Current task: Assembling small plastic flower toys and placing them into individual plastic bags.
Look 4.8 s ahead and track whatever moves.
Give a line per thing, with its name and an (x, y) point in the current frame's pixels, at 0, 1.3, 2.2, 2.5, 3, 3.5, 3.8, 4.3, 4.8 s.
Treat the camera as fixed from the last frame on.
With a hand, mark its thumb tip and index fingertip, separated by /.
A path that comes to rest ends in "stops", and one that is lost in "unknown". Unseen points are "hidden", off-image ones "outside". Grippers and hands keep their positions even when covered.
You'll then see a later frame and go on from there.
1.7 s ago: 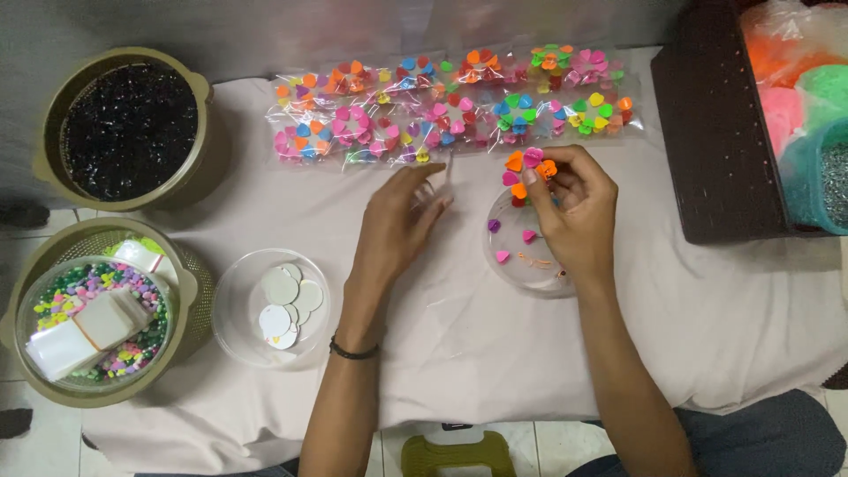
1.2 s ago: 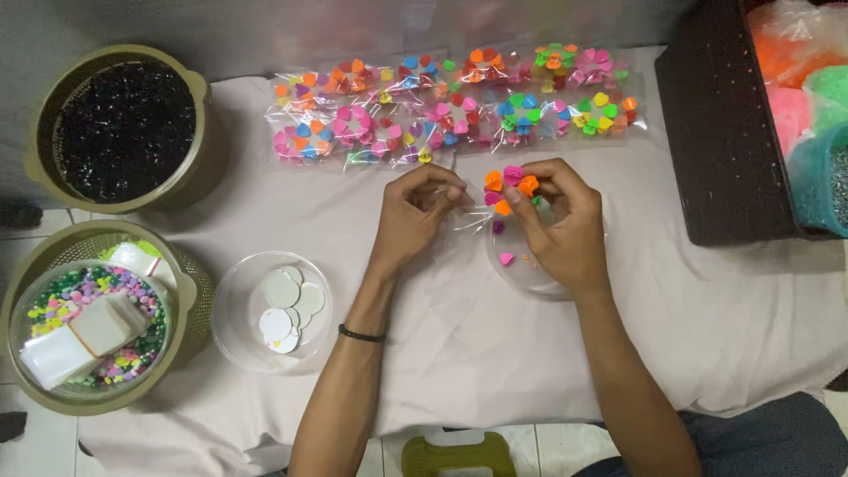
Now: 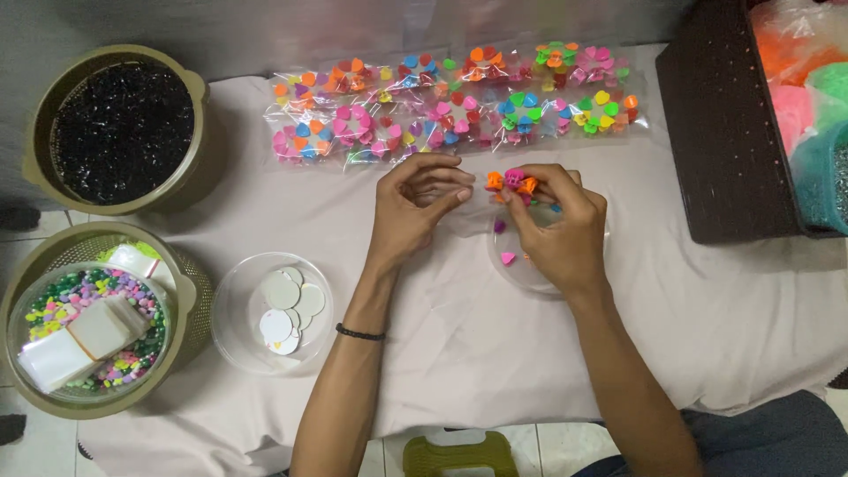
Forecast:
orange and pink plastic flower toy: (513, 186) (518, 184) (503, 199) (488, 184) (478, 195) (472, 199) (482, 184) (475, 192) (480, 196)
left hand: (470, 194)/(459, 158) (467, 181)/(484, 170) (477, 193)/(488, 176) (467, 182)/(462, 126) (476, 185)/(482, 164) (467, 181)/(464, 171) (473, 189)/(466, 160) (475, 188)/(469, 173) (477, 191)/(478, 177)
right hand: (507, 190)/(517, 174) (511, 186)/(519, 167) (502, 192)/(515, 177) (504, 187)/(500, 157) (481, 208)/(491, 197) (486, 205)/(480, 205) (499, 193)/(501, 186) (483, 205)/(491, 204) (496, 188)/(519, 150)

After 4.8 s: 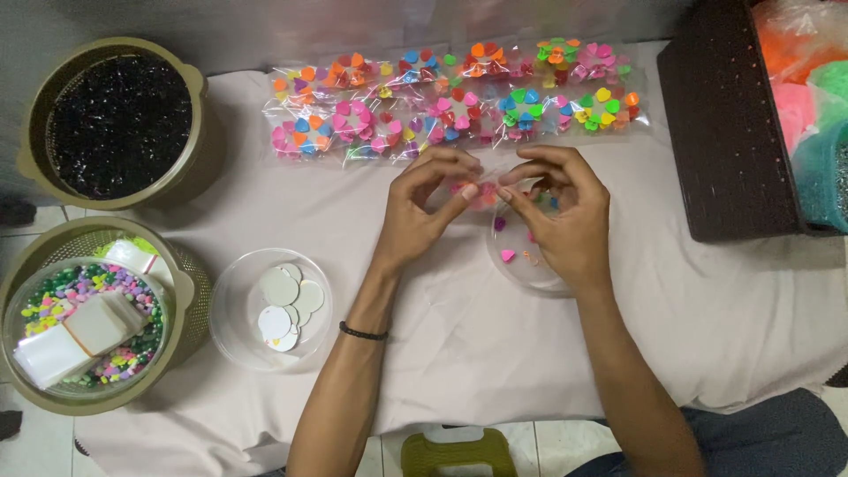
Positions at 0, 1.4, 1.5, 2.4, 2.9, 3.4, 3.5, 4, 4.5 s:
orange and pink plastic flower toy: (482, 193) (498, 198) (494, 197) (489, 193) (497, 207) (489, 210) (486, 211) (485, 212) (493, 210)
small clear plastic bag: (484, 191) (497, 190) (493, 189) (487, 189) (491, 202) (485, 206) (482, 207) (484, 207) (489, 209)
left hand: (479, 189)/(480, 175) (471, 179)/(467, 160) (469, 178)/(461, 153) (455, 170)/(458, 155) (473, 184)/(476, 170) (474, 180)/(475, 168) (470, 182)/(469, 164) (485, 187)/(475, 163) (482, 192)/(471, 186)
right hand: (498, 186)/(522, 148) (527, 165)/(530, 160) (515, 172)/(524, 155) (517, 171)/(518, 167) (500, 190)/(503, 172) (501, 186)/(503, 173) (505, 184)/(507, 175) (512, 180)/(507, 184) (508, 181)/(503, 181)

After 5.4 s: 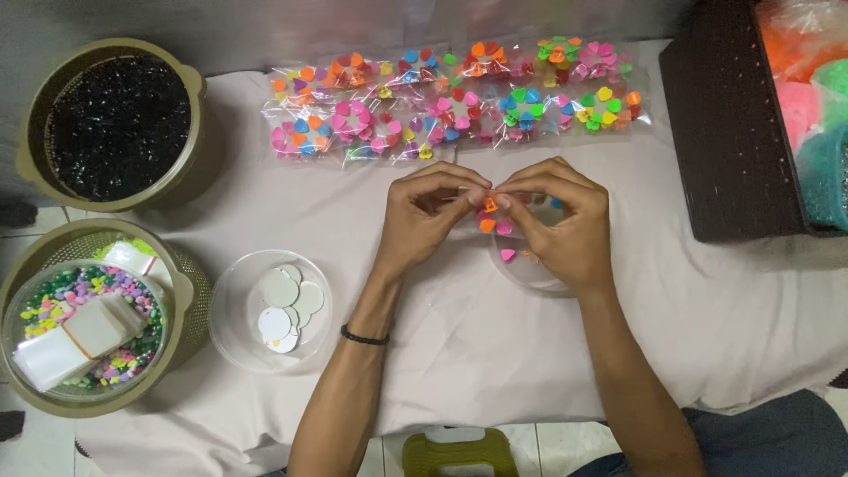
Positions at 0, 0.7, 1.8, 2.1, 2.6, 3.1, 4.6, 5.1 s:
orange and pink plastic flower toy: (494, 213) (492, 210) (491, 218) (492, 219) (490, 219) (489, 217) (484, 193) (482, 197)
left hand: (486, 194)/(485, 187) (477, 190)/(475, 180) (483, 199)/(482, 194) (479, 194)/(483, 197) (467, 187)/(476, 199) (462, 180)/(472, 193) (495, 205)/(483, 171) (478, 185)/(479, 169)
right hand: (494, 193)/(496, 191) (501, 191)/(502, 181) (489, 197)/(492, 192) (496, 203)/(494, 194) (507, 196)/(503, 191) (519, 179)/(498, 182) (497, 196)/(508, 182) (504, 195)/(508, 187)

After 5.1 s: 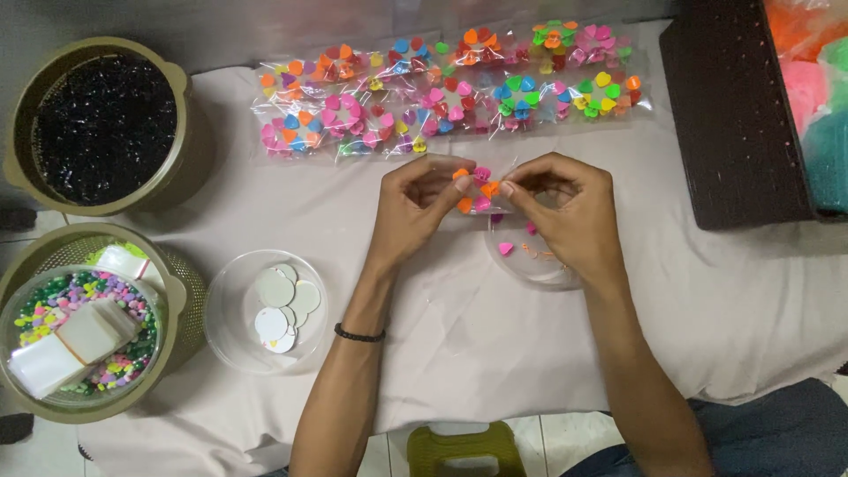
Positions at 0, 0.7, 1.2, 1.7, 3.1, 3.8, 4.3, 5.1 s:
orange and pink plastic flower toy: (477, 189) (489, 195) (489, 193) (495, 210) (482, 220) (475, 214) (469, 221) (477, 240)
small clear plastic bag: (478, 191) (488, 188) (486, 190) (490, 206) (479, 217) (473, 212) (468, 219) (477, 236)
left hand: (472, 177)/(473, 161) (463, 169)/(432, 143) (460, 168)/(458, 152) (481, 183)/(483, 180) (475, 188)/(481, 188) (460, 179)/(468, 181) (459, 182)/(462, 186) (465, 204)/(469, 208)
right hand: (499, 187)/(504, 178) (512, 169)/(514, 159) (510, 168)/(516, 160) (497, 185)/(501, 163) (497, 197)/(503, 194) (510, 188)/(512, 188) (507, 196)/(510, 195) (510, 208)/(521, 209)

